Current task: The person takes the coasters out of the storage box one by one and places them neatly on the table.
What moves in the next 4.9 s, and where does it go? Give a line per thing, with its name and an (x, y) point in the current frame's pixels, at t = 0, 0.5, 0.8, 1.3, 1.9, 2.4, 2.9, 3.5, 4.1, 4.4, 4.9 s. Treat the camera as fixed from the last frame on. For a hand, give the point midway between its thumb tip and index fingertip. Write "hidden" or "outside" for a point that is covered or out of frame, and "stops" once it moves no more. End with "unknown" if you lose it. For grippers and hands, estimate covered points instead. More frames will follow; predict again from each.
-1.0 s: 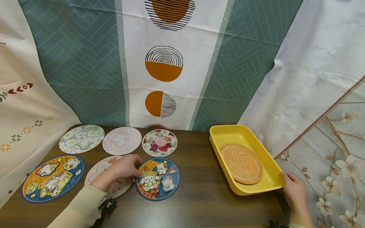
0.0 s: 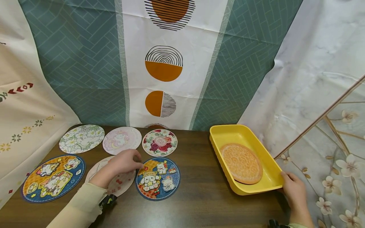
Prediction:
left hand: (140, 164) (146, 160) (152, 156) (165, 154) (180, 153) (189, 149) (199, 145) (210, 144) (219, 143) (222, 144) (227, 145)

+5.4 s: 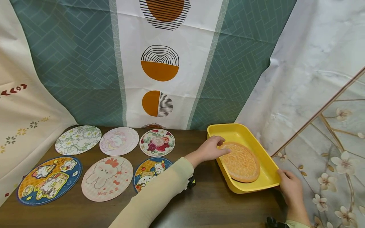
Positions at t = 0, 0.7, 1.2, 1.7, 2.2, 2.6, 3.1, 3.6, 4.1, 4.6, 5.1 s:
left hand: (226, 146) (231, 148) (230, 152) (229, 157) (225, 159) (225, 161) (226, 161) (226, 159) (227, 151) (227, 154) (231, 152)

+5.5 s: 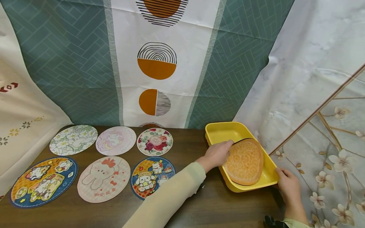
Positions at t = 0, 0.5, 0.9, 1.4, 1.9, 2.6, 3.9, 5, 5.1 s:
orange round coaster: (243, 162) (243, 161) (243, 160) (240, 153) (237, 145) (227, 139) (207, 138) (192, 141) (191, 141)
left hand: (230, 150) (230, 149) (231, 146) (227, 142) (223, 138) (212, 135) (190, 136) (174, 138) (172, 138)

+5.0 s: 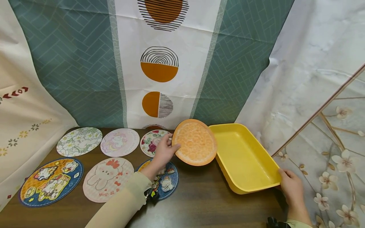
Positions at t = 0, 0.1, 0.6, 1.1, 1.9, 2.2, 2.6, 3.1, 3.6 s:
orange round coaster: (194, 142) (193, 142) (189, 148) (190, 153) (192, 157) (194, 157) stops
left hand: (176, 139) (175, 139) (171, 143) (174, 147) (175, 152) (174, 155) (175, 158) stops

